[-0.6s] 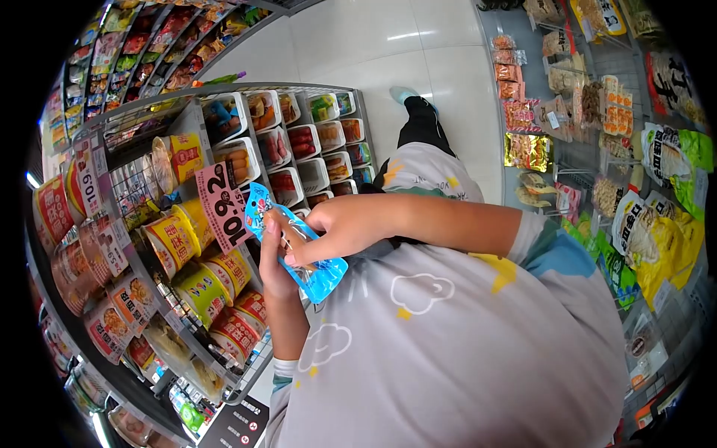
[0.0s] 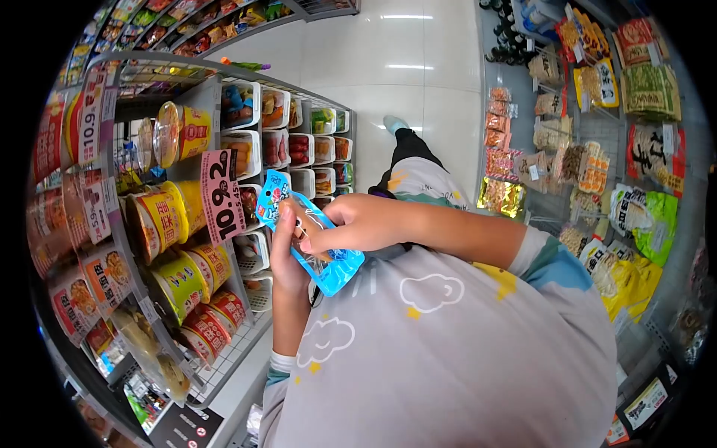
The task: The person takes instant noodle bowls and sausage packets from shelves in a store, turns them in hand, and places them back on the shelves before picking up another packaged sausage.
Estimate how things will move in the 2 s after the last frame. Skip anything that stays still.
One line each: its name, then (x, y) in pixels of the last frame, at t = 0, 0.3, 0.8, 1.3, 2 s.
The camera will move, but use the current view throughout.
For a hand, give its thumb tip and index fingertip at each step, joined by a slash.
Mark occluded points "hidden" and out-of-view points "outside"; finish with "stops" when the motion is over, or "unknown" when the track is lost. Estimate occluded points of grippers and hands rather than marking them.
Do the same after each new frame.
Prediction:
blue sausage packet: (308, 234) (290, 230) (261, 261) (262, 293) (266, 326)
left hand: (283, 209)/(302, 204) (259, 216)/(288, 204) (225, 265)/(261, 243) (244, 301)/(263, 281) (260, 331)/(265, 319)
right hand: (307, 250)/(329, 256) (292, 250)/(314, 251) (266, 258)/(287, 270) (258, 290)/(278, 298) (272, 323)/(287, 319)

